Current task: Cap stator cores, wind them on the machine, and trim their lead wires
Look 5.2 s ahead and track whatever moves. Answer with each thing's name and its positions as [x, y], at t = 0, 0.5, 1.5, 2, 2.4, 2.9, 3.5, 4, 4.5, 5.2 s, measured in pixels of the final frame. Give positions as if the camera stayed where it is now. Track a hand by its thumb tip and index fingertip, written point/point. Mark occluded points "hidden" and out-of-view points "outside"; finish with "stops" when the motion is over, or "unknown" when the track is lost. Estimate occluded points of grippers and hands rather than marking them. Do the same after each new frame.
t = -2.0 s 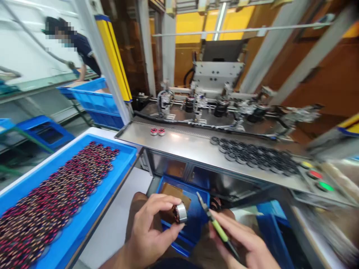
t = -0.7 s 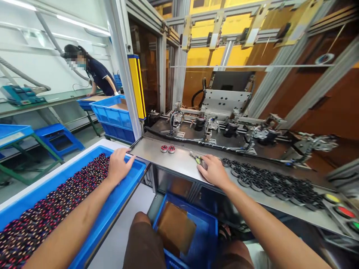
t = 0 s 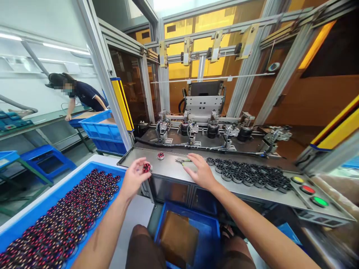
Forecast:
red-wound stator core: [146, 167] [184, 240] [186, 234] [193, 245] [200, 249] [198, 248] [198, 252] [193, 245] [196, 253] [197, 254]
left hand: [152, 171]/[145, 159] [181, 251]/[173, 219] [188, 246]/[180, 210] [201, 267]/[185, 215] [200, 262]/[190, 220] [212, 268]/[203, 239] [205, 265]/[201, 239] [202, 258]/[196, 230] [202, 267]/[200, 237] [201, 268]/[202, 237]
right hand: [184, 168]/[184, 160] [193, 239]/[199, 255] outside [209, 268]/outside [210, 251]/[217, 258] [213, 256]/[219, 265] [210, 255]/[211, 245] [212, 262]/[210, 248] [216, 253]/[216, 264] outside/[219, 268]

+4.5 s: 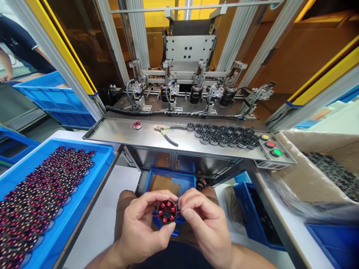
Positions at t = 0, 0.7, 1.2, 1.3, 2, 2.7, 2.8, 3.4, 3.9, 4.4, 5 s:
red-wound stator core: [167, 211] [167, 212] [173, 219] [174, 220] [173, 208] [174, 199] [176, 204] [180, 207] [181, 219] [185, 213] [183, 218]
left hand: [171, 221]/[169, 199] [169, 224]/[170, 200] [179, 238]/[180, 206] [179, 236]/[182, 207] [182, 223]/[168, 197] [162, 215]/[175, 192] [159, 221]/[172, 200] [175, 212]/[181, 206] [164, 212]/[177, 201] [178, 214]/[183, 204] [177, 200]/[197, 225]
right hand: [184, 210]/[183, 218] [189, 223]/[183, 225] [188, 245]/[181, 219] [185, 243]/[179, 229] [189, 210]/[185, 216] [190, 201]/[187, 209] [191, 199]/[188, 208] [195, 213]/[191, 216] [196, 214]/[190, 217] [198, 226]/[194, 214] [199, 213]/[195, 219]

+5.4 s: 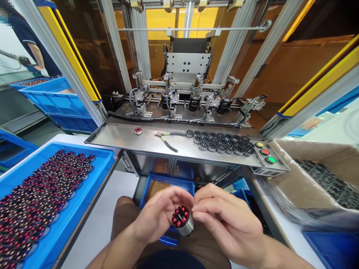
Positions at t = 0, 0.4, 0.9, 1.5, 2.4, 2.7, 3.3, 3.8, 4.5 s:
red-wound stator core: [183, 220] [181, 206] [180, 206] [184, 205] [183, 203] [180, 203] [177, 204] [175, 207] [153, 212]
left hand: [167, 195]/[187, 207] [172, 223]/[168, 191] [185, 229]/[183, 198] [182, 220]/[176, 201] [177, 222]/[169, 183] [183, 217]/[182, 193] [179, 217]/[180, 194] [175, 217]/[181, 201] [157, 221]/[158, 203]
right hand: [199, 212]/[195, 219] [200, 198]/[196, 207] [199, 201]/[196, 209] [200, 204]/[199, 208] [184, 219]/[178, 201] [189, 216]/[188, 197] [193, 208]/[196, 215] [202, 214]/[208, 210] [176, 172]/[175, 168]

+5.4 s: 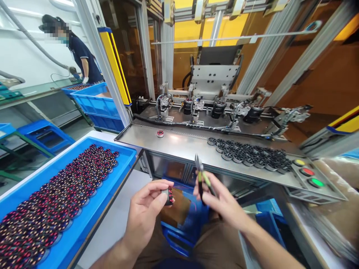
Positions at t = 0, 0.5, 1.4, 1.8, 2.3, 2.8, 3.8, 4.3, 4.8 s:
green-handled wire cutters: [203, 178] [205, 236] [205, 235] [204, 236] [204, 235] [205, 231] hidden hidden [210, 240]
red-wound stator core: [168, 197] [184, 200] [183, 202] [183, 206] [184, 208] [187, 213] [183, 208] stops
left hand: [164, 194]/[166, 189] [186, 208]/[186, 189] [185, 211]/[185, 194] [180, 206]/[185, 201] [181, 211]/[186, 204] [183, 216]/[188, 210] [177, 213]/[184, 206] [179, 217]/[185, 207] [178, 216]/[183, 204]
right hand: [202, 192]/[195, 178] [202, 261]/[198, 219] [206, 246]/[198, 217] [208, 250]/[197, 217] [209, 245]/[196, 216] [210, 248]/[200, 212] unknown

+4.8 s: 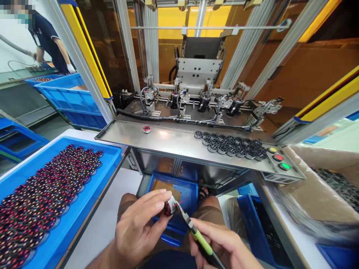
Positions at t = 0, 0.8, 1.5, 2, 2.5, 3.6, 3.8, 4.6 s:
green-handled wire cutters: [197, 235] [184, 142] [175, 138] [174, 139] [174, 138] [179, 136] [178, 133] [179, 140]
red-wound stator core: [169, 205] [153, 213] [138, 202] [99, 158] [103, 159] hidden hidden hidden
red-wound stator core: [146, 129] [146, 129] [146, 129] [146, 129] [146, 129] [149, 122] [159, 140] [174, 203]
left hand: [165, 214]/[168, 203] [144, 234]/[142, 187] [140, 215]/[130, 189] [107, 155]/[105, 151] [108, 157]/[105, 154] [159, 125]/[151, 113] [165, 147]/[150, 125] [176, 212]/[161, 183]
right hand: outside/[185, 219] [187, 150]/[179, 135] [175, 143]/[175, 137] [175, 142]/[174, 137] [175, 142]/[175, 137] [177, 131]/[177, 126] [175, 138]/[177, 132] [203, 237]/[197, 231]

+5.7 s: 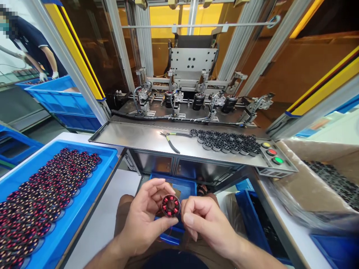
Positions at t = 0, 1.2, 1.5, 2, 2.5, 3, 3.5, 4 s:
red-wound stator core: [171, 205] [174, 204] [175, 212] [174, 210] [174, 211] [171, 209] [172, 211] [171, 215]
left hand: [177, 221]/[163, 183] [185, 221]/[176, 194] [179, 221]/[178, 202] [176, 218]/[175, 201] [181, 221]/[177, 202] [178, 219]/[174, 198] [177, 222]/[175, 199] [177, 230]/[178, 203]
right hand: [183, 218]/[189, 228] [188, 212]/[191, 220] [186, 218]/[188, 215] [182, 217]/[188, 199] [193, 200]/[192, 207] [189, 214]/[191, 222] [193, 215]/[191, 221] [192, 219]/[189, 221]

